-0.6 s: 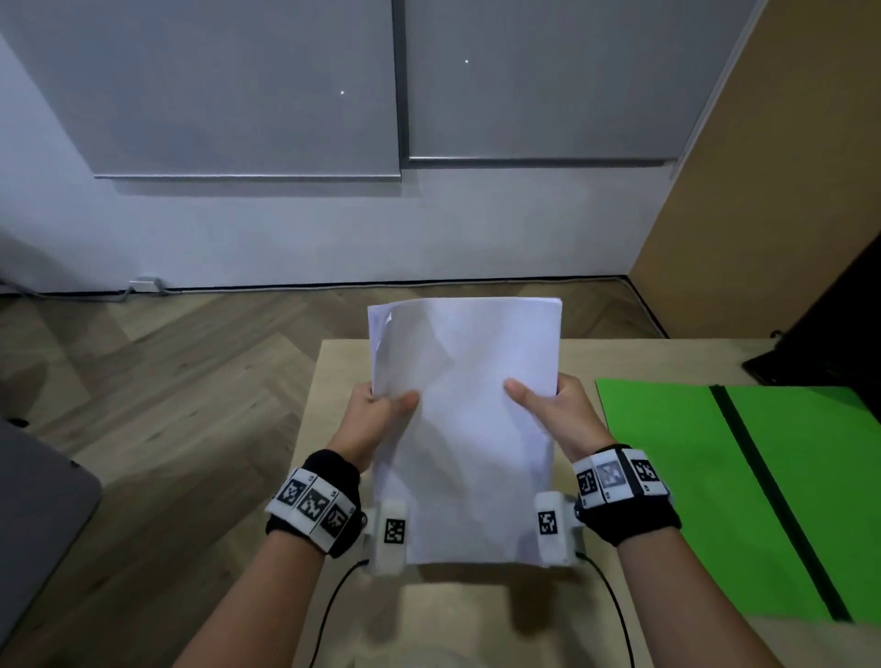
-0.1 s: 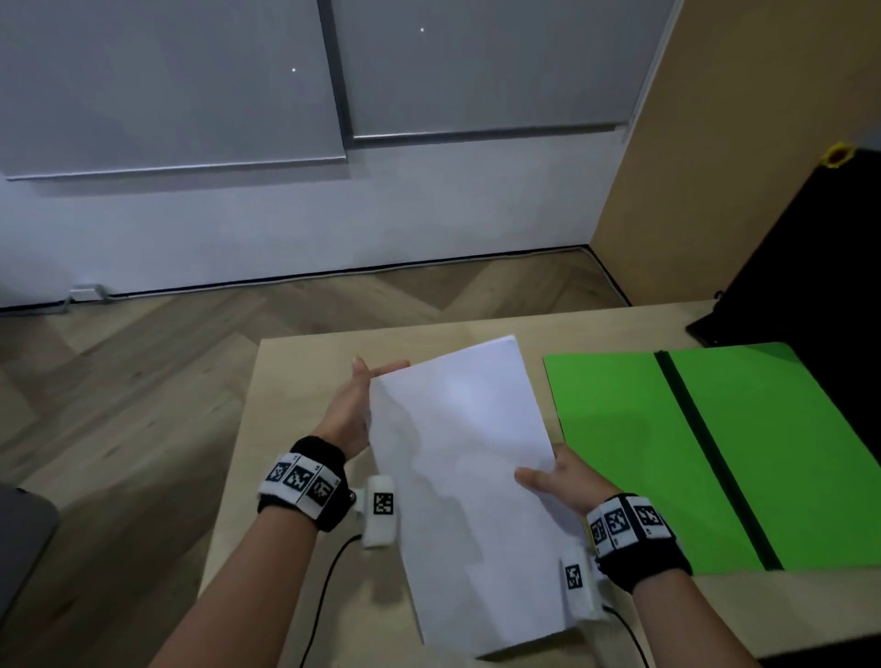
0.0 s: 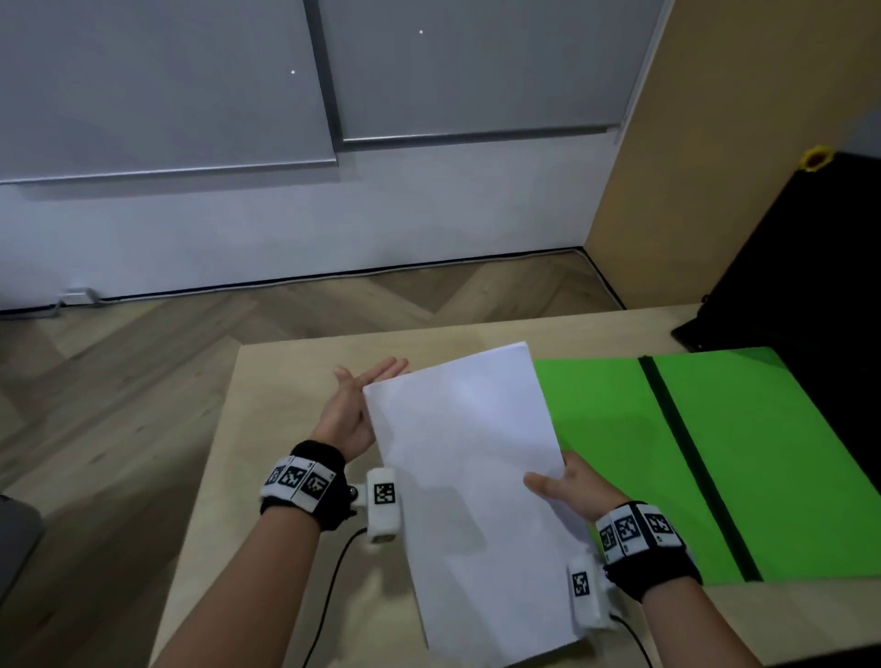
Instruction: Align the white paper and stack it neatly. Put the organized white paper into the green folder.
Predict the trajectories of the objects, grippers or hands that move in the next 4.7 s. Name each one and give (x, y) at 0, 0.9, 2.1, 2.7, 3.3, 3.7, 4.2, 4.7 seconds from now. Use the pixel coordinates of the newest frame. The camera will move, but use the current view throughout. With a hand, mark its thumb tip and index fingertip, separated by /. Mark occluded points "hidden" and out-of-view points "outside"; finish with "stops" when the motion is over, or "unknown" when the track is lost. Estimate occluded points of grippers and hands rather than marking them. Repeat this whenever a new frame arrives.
stack of white paper: (479, 503) (724, 466) (570, 453) (573, 458) (677, 464) hidden hidden hidden
green folder with black spine: (698, 461) (656, 456) (571, 455) (592, 450) (635, 447) (613, 457) (567, 457) (490, 454)
left hand: (338, 363)/(396, 362) (588, 480)/(541, 478) (434, 437)/(419, 404) (495, 414)/(497, 415) (596, 426)/(589, 426) (536, 463)/(506, 469) (490, 477)/(478, 478) (419, 474)/(405, 474)
right hand: (521, 473)/(538, 453) (777, 446)/(801, 435) (614, 433)/(629, 427) (617, 427)/(632, 410) (638, 412)/(625, 391) (669, 463)/(660, 461) (616, 462)/(616, 458) (546, 464)/(537, 461)

